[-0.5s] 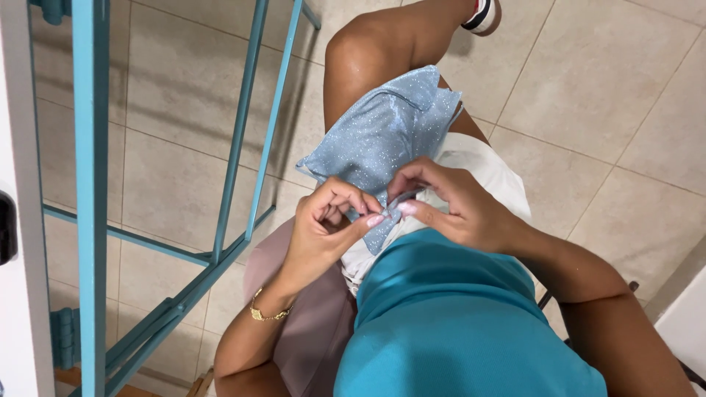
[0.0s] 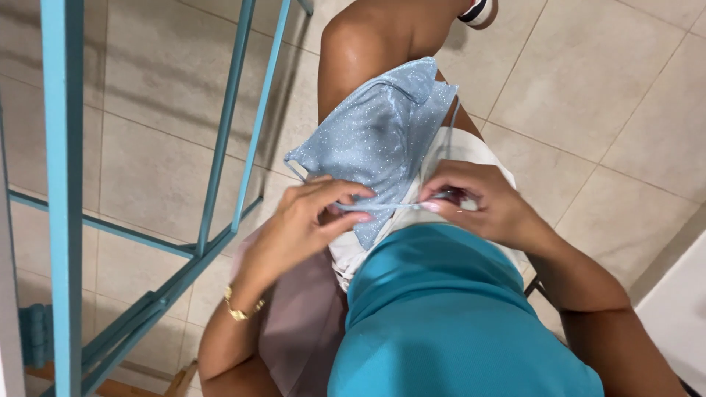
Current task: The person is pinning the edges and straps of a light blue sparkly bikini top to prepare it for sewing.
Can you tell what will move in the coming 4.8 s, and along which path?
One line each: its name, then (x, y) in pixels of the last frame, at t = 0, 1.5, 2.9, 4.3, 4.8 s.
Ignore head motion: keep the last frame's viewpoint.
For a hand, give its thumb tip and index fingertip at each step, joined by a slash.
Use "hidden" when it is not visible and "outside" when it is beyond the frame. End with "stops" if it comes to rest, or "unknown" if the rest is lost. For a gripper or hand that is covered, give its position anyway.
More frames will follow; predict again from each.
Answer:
light blue sparkly bikini top: (375, 138) (363, 154) (373, 149) (356, 155) (358, 133)
left hand: (366, 217)/(369, 196) (255, 165)/(268, 197) (297, 174)/(303, 175) (442, 298)/(438, 277) (398, 169)/(401, 155)
right hand: (424, 201)/(421, 200) (506, 148)/(503, 148) (519, 143)/(517, 143) (392, 150)/(390, 151) (405, 161)/(406, 153)

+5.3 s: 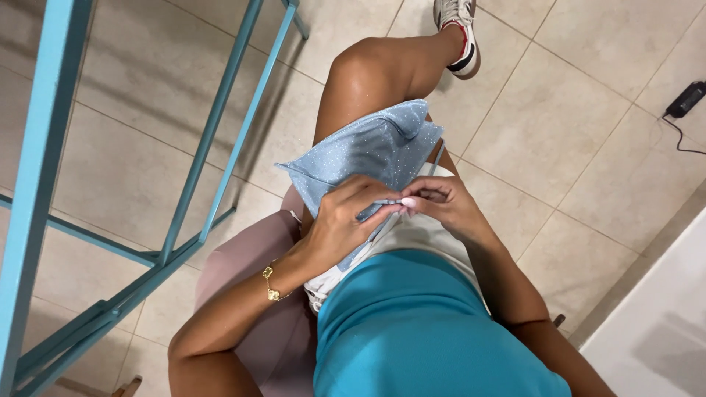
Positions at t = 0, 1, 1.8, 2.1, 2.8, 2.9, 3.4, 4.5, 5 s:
light blue sparkly bikini top: (362, 157) (370, 156) (367, 154) (369, 153) (365, 162) (361, 161) (360, 158) (353, 176) (370, 152)
left hand: (399, 206)/(402, 196) (390, 202)/(394, 195) (386, 198)/(387, 192) (378, 194)/(381, 189) (345, 200)/(347, 196) (346, 199)/(347, 196) (355, 204)/(360, 194) (274, 184)/(278, 166) (280, 179)/(283, 169)
right hand: (403, 204)/(402, 200) (398, 199)/(404, 189) (385, 190)/(388, 189) (392, 194)/(393, 193) (385, 219)/(379, 207) (375, 189)/(363, 179) (365, 200)/(364, 194) (415, 124)/(412, 105) (439, 31)/(428, 22)

